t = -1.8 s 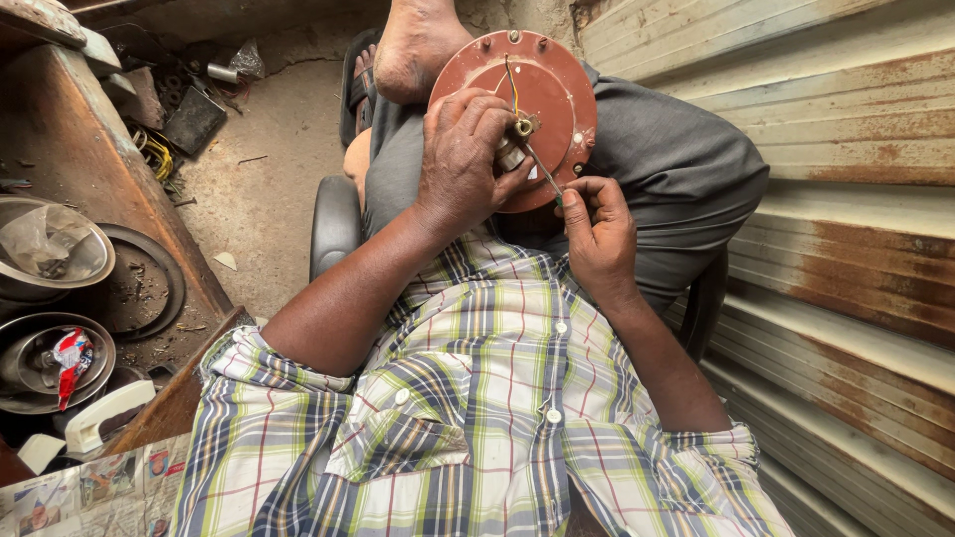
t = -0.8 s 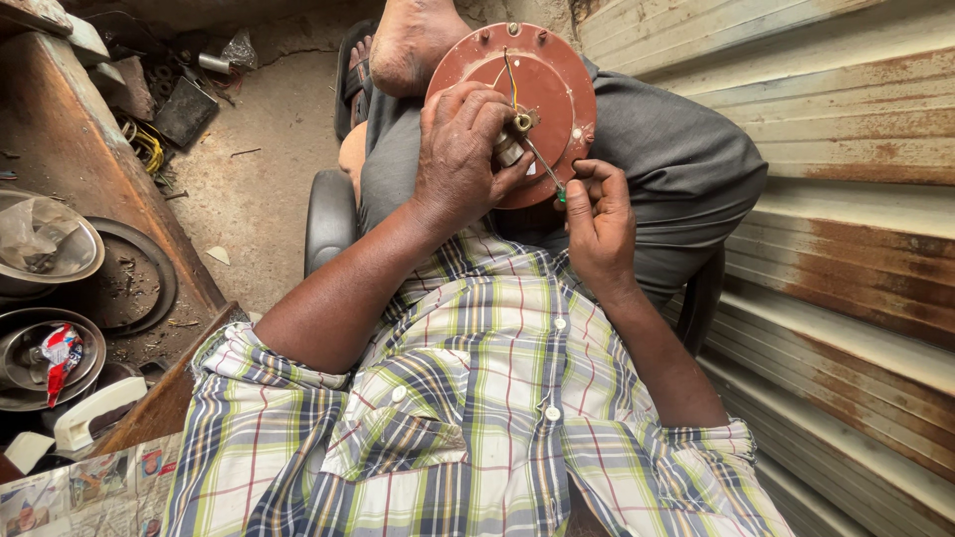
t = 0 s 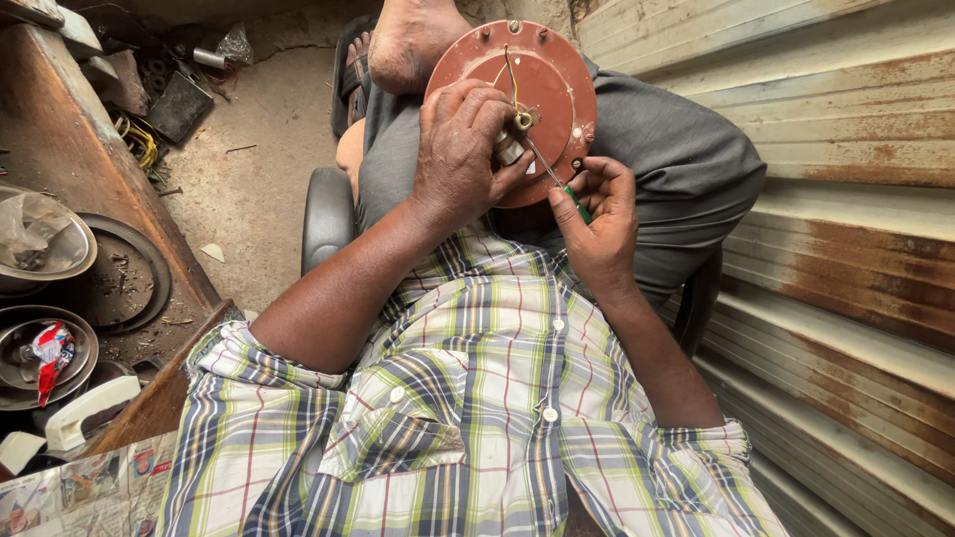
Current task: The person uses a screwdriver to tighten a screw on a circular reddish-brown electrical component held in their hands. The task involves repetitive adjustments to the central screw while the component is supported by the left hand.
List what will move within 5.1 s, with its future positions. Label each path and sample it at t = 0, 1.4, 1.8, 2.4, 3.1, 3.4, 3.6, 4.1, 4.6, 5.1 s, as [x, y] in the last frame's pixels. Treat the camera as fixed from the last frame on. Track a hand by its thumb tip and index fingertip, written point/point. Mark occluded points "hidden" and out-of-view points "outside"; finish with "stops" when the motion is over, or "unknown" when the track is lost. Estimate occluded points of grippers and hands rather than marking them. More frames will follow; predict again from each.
green-handled screwdriver: [563, 186] [560, 186] [553, 180] [547, 181] [554, 172] [543, 171] [535, 168] [543, 176] stops
round reddish-brown fan motor: [510, 112] [515, 115] [514, 115] [515, 121] [518, 117] [526, 122] [507, 117] [513, 129] [523, 133] [525, 128]
left hand: [528, 157]/[512, 111] [531, 156]/[519, 113] [526, 159]/[516, 111] [525, 157]/[518, 112] [526, 156]/[517, 114] [538, 167]/[521, 123] [520, 159]/[508, 110] [519, 163]/[510, 121] [538, 166]/[530, 120] [535, 170]/[519, 136]
right hand: [556, 194]/[584, 162] [562, 187]/[561, 188] [555, 191]/[561, 191] [552, 187]/[556, 188] [552, 187]/[560, 169] [556, 189]/[549, 176] [536, 186]/[537, 167] [548, 195]/[548, 172] stops

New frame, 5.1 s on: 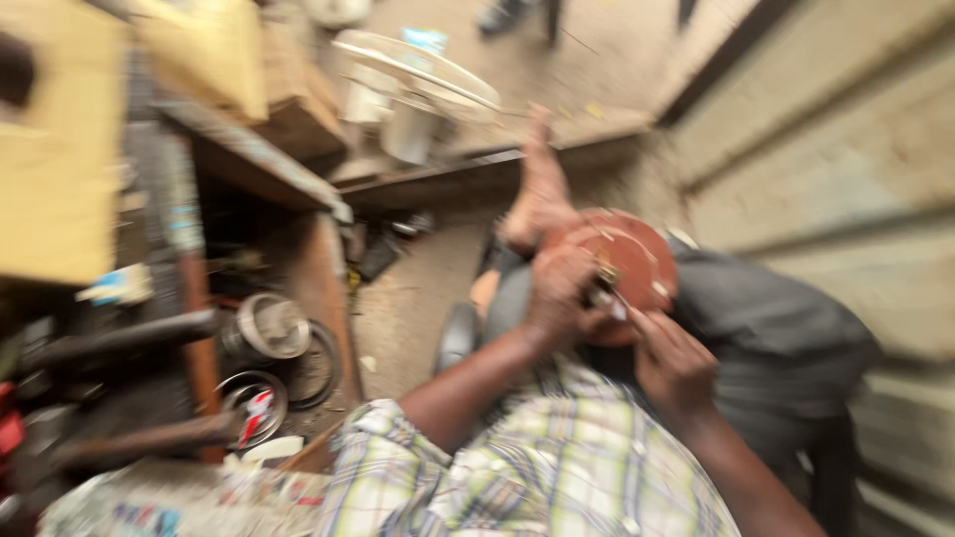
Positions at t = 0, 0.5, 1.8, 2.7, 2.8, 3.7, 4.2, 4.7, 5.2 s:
green-handled screwdriver: [631, 313] [631, 314] [590, 323] [581, 314] [578, 320] [576, 323] [584, 328] [577, 323] [576, 325]
round reddish-brown fan motor: [607, 274] [607, 276] [553, 292] [541, 282] [539, 288] stops
left hand: [617, 306]/[602, 280] [614, 306]/[603, 273] [568, 318]/[553, 294] [558, 309]/[544, 282] [555, 315]/[540, 288] stops
right hand: [640, 328]/[635, 309] [637, 326]/[639, 311] [600, 340]/[592, 323] [592, 332]/[580, 312] [589, 337]/[579, 318] [588, 339]/[580, 322] stops

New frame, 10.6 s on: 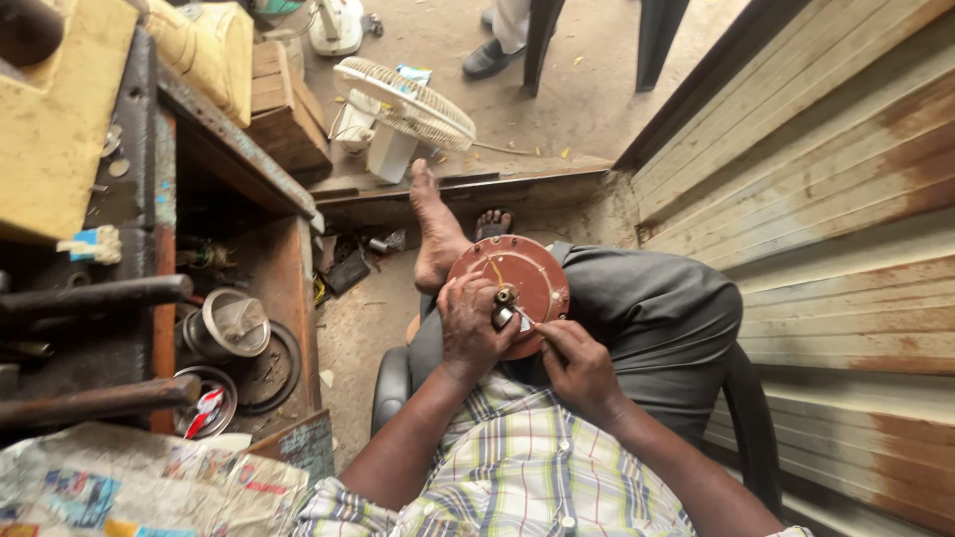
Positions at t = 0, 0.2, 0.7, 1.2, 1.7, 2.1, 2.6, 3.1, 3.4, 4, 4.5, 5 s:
right hand: [544, 344]/[538, 324] [543, 343]/[538, 327] [544, 337]/[536, 327] [539, 337]/[537, 323] [540, 338]/[537, 320] [548, 341]/[549, 322] [553, 328]/[554, 324] [543, 329]/[549, 322] [542, 334]/[557, 315] [556, 339]/[557, 329] [550, 348]/[552, 334] [546, 344]/[549, 333]

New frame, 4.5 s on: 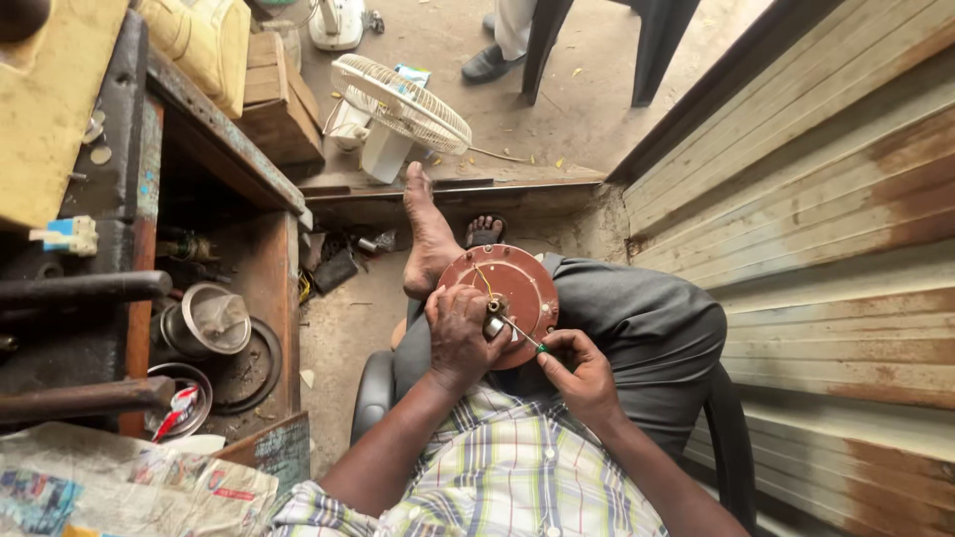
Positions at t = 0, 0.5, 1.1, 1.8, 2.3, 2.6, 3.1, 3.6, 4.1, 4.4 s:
right hand: [540, 358]/[543, 344] [536, 354]/[540, 343] [542, 350]/[543, 343] [550, 350]/[548, 344] [546, 351]/[550, 340] [548, 352]/[552, 340] [545, 346]/[549, 340] [552, 338]/[553, 328] [542, 345]/[556, 326] [550, 333]/[555, 324]

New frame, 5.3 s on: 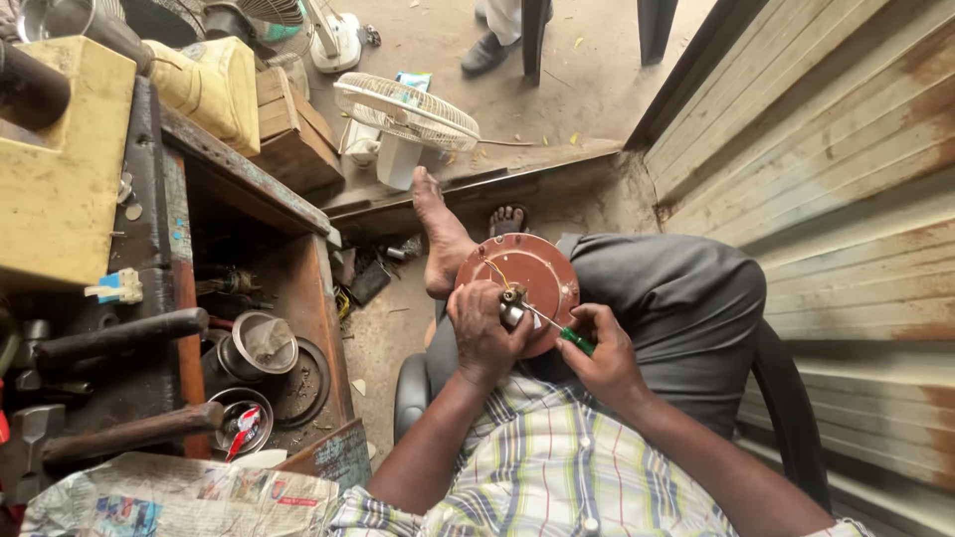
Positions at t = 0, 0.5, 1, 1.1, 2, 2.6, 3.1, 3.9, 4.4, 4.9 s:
right hand: [560, 336]/[575, 309] [556, 336]/[566, 324] [554, 333]/[568, 318] [554, 334]/[568, 323] [559, 324]/[566, 325] [557, 330]/[571, 323] [556, 335]/[561, 321] [559, 338]/[548, 317] stops

